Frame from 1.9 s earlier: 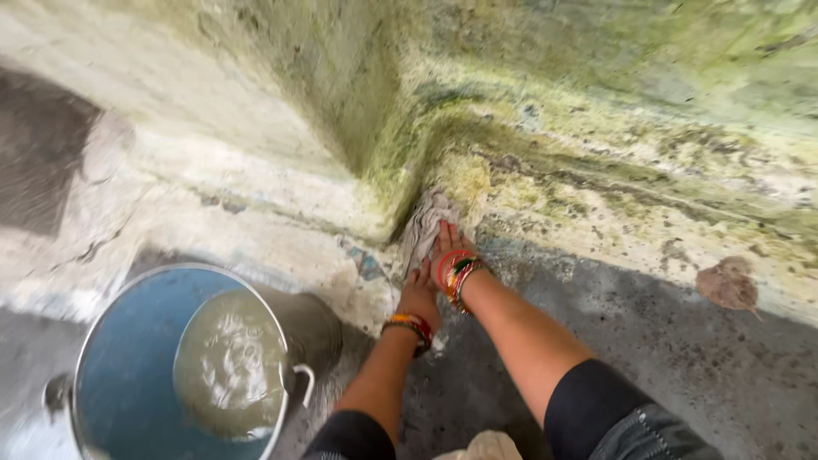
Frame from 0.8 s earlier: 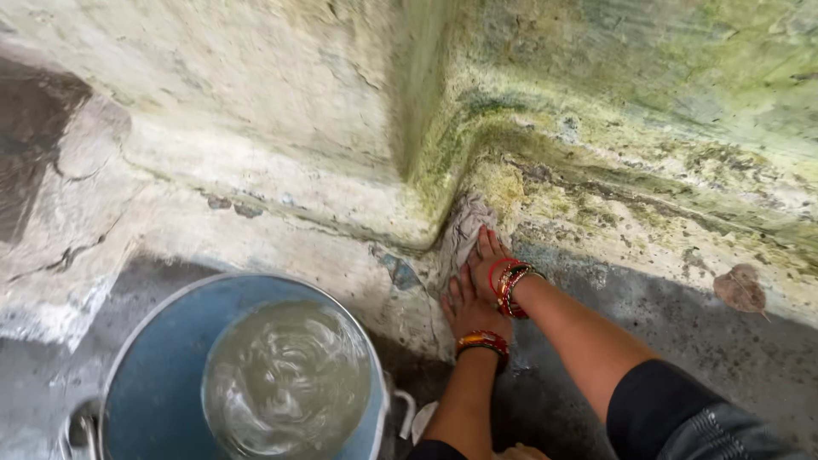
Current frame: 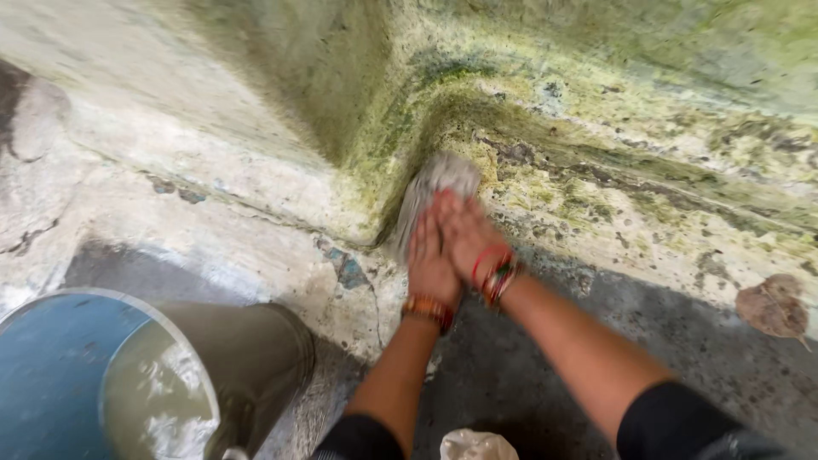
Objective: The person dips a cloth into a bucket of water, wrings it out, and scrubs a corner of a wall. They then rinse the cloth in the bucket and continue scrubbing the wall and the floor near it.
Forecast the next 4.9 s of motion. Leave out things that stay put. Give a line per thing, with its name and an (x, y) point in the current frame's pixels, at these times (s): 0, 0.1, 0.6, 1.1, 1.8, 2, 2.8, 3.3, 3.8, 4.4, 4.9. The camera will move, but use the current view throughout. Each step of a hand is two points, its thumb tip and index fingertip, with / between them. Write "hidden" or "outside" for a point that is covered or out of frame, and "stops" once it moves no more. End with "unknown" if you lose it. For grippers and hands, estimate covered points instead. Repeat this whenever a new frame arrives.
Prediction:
grey cleaning cloth: (435, 192) (453, 149) (457, 153) (391, 279) (474, 144) (459, 183) (460, 165) (467, 165) (401, 275) (477, 126) (461, 198)
left hand: (454, 247)/(444, 209) (460, 203)/(455, 168) (442, 213)/(429, 189) (401, 338)/(392, 300) (473, 197)/(477, 165) (464, 252)/(466, 214) (441, 226)/(443, 194) (445, 230)/(446, 204) (402, 358)/(396, 327) (497, 180)/(498, 150) (463, 281)/(469, 242)
right hand: (454, 229)/(436, 195) (465, 183)/(453, 155) (437, 203)/(427, 175) (419, 333)/(384, 294) (487, 201)/(477, 155) (492, 250)/(467, 206) (465, 222)/(444, 194) (459, 237)/(438, 188) (423, 359)/(388, 317) (516, 183)/(500, 137) (489, 280)/(466, 229)

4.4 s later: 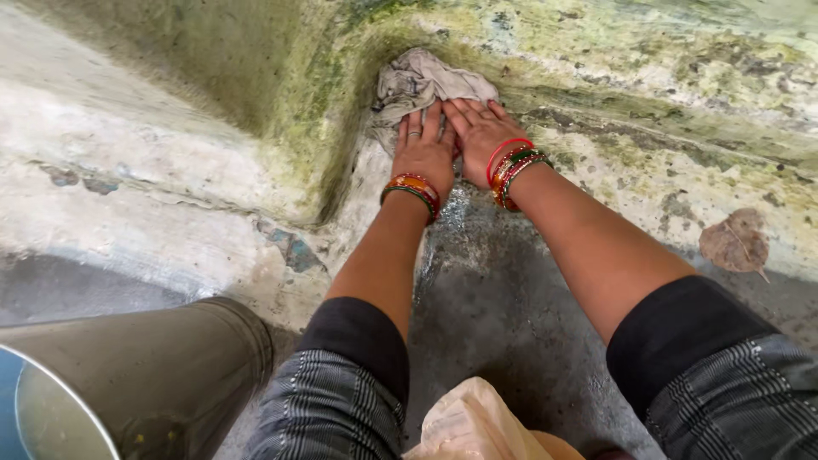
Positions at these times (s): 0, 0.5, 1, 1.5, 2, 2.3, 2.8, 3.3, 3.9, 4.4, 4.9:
grey cleaning cloth: (424, 89) (412, 171) (344, 242) (414, 92) (388, 147) (346, 252) (319, 235) (367, 210) (296, 239) (321, 227) (371, 227)
left hand: (450, 148)/(450, 115) (421, 260)/(425, 218) (373, 298)/(363, 272) (418, 148)/(414, 117) (389, 234)/(382, 207) (351, 329)/(323, 292) (344, 270)/(309, 233) (357, 262)/(359, 231) (308, 265)/(272, 229) (324, 273)/(326, 235) (401, 271)/(370, 233)
right hand: (471, 150)/(451, 100) (449, 256)/(421, 203) (384, 288)/(344, 263) (435, 148)/(416, 108) (401, 238)/(372, 190) (356, 334)/(320, 291) (360, 274)/(332, 235) (390, 265)/(373, 230) (350, 288)/(315, 244) (366, 291)/(346, 252) (419, 263)/(401, 245)

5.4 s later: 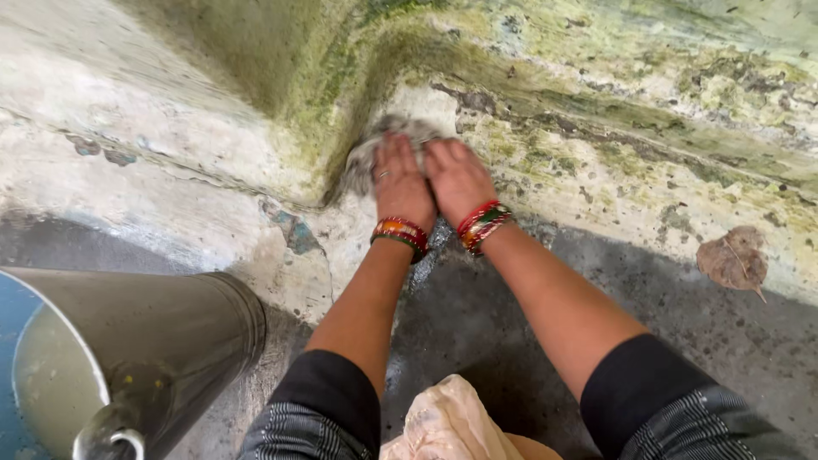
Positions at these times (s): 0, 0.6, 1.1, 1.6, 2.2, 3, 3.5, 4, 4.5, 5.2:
grey cleaning cloth: (394, 141) (569, 148) (416, 159) (449, 87) (647, 159) (453, 96) (559, 155) (505, 164) (412, 180) (414, 173)
left hand: (425, 168)/(405, 132) (537, 185)/(557, 151) (408, 217)/(390, 183) (445, 113)/(437, 74) (625, 189)/(641, 160) (418, 126)/(423, 96) (533, 197)/(542, 168) (446, 196)/(460, 172) (397, 236)/(398, 202) (389, 254)/(385, 221)
right hand: (439, 173)/(433, 157) (545, 208)/(564, 172) (437, 220)/(415, 180) (489, 133)/(459, 97) (667, 215)/(670, 172) (438, 155)/(440, 109) (562, 208)/(565, 173) (485, 216)/(494, 178) (452, 237)/(422, 198) (419, 234)/(400, 204)

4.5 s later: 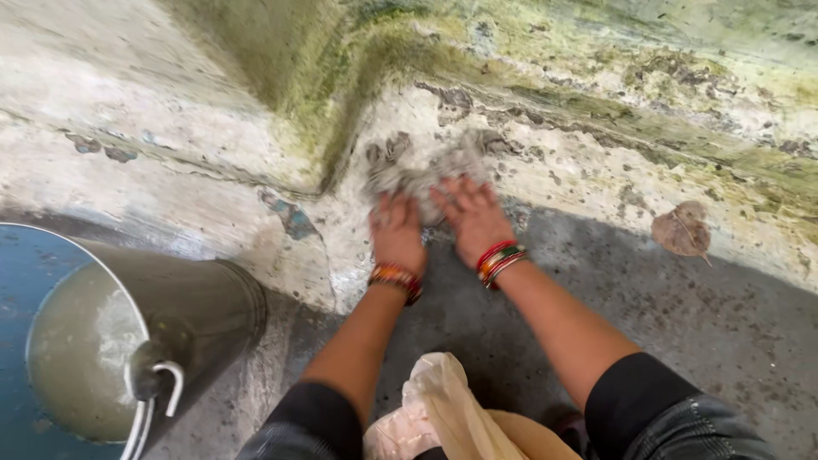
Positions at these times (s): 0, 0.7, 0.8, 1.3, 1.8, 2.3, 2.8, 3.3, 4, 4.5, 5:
grey cleaning cloth: (428, 176) (428, 171) (417, 176) (285, 144) outside (94, 251) (124, 253) (346, 188) (634, 195) (645, 233) (623, 228)
metal bucket with blue interior: (109, 339) (109, 339) (109, 339) (109, 339) (109, 339) (95, 331) (79, 303) (273, 301) (664, 221) (771, 235) (771, 235)
left hand: (414, 227)/(414, 197) (406, 245)/(402, 215) (399, 243)/(395, 218) (204, 82)/(211, 90) outside (182, 296)/(161, 249) (234, 281)/(229, 253) (381, 253)/(378, 208) (632, 232)/(662, 179) (615, 261)/(646, 208) (628, 228)/(658, 187)
right hand: (466, 226)/(437, 192) (432, 228)/(414, 201) (426, 228)/(406, 208) (320, 66)/(307, 74) (25, 284)/outside (195, 290)/(205, 295) (207, 323)/(221, 322) (425, 284)/(429, 284) (770, 264)/(760, 257) (719, 231)/(693, 218) (648, 253)/(635, 245)

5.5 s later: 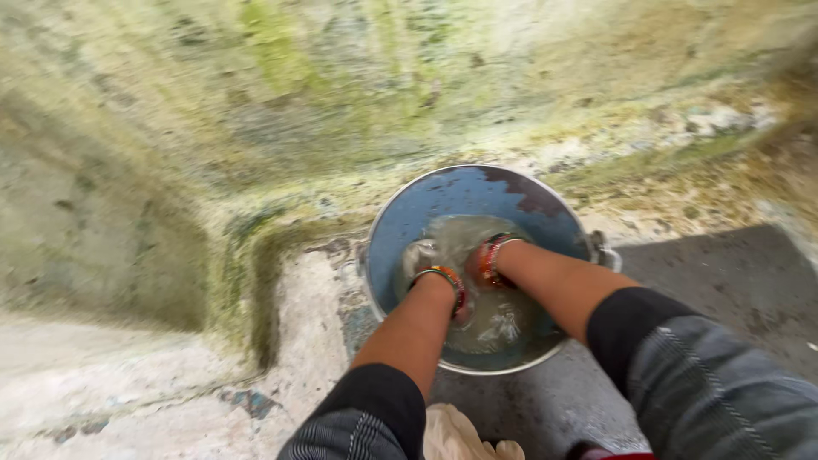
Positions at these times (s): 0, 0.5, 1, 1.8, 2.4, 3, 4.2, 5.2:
grey cleaning cloth: (454, 271) (484, 284) (504, 241) (481, 223) (467, 300) (471, 288) (491, 126) (503, 224)
left hand: (458, 321)/(457, 294) (458, 309)/(444, 289) (486, 230)/(448, 207) (468, 189)/(472, 175) (449, 305)/(449, 297) (451, 305)/(450, 292) (467, 35)/(460, 43) (528, 238)/(511, 209)
right hand: (498, 277)/(485, 276) (494, 255)/(478, 249) (511, 205)/(511, 187) (516, 210)/(503, 202) (501, 286)/(498, 279) (499, 280)/(500, 271) (481, 191)/(448, 223) (489, 201)/(474, 204)

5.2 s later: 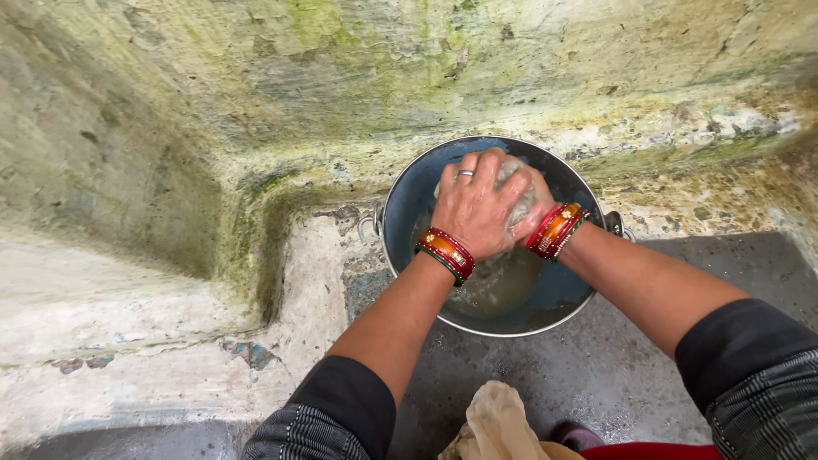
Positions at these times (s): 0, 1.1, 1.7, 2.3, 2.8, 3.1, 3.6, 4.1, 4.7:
grey cleaning cloth: (514, 192) (495, 187) (489, 193) (479, 162) (478, 170) (557, 175) (634, 99) (629, 131) (415, 192)
metal bucket with blue interior: (492, 236) (492, 236) (492, 236) (510, 248) (502, 249) (528, 248) (592, 246) stops
left hand: (539, 208)/(526, 175) (491, 151)/(488, 155) (510, 173)/(479, 156) (459, 174)/(466, 150) (453, 180)/(464, 151) (530, 162)/(548, 143) (643, 91)/(634, 60) (662, 110)/(630, 104) (404, 233)/(394, 196)
right hand: (502, 167)/(486, 169) (488, 182)/(481, 203) (486, 163)/(469, 187) (489, 185)/(477, 123) (497, 184)/(493, 143) (566, 194)/(584, 155) (678, 95)/(622, 85) (628, 99)/(594, 118) (421, 163)/(414, 162)

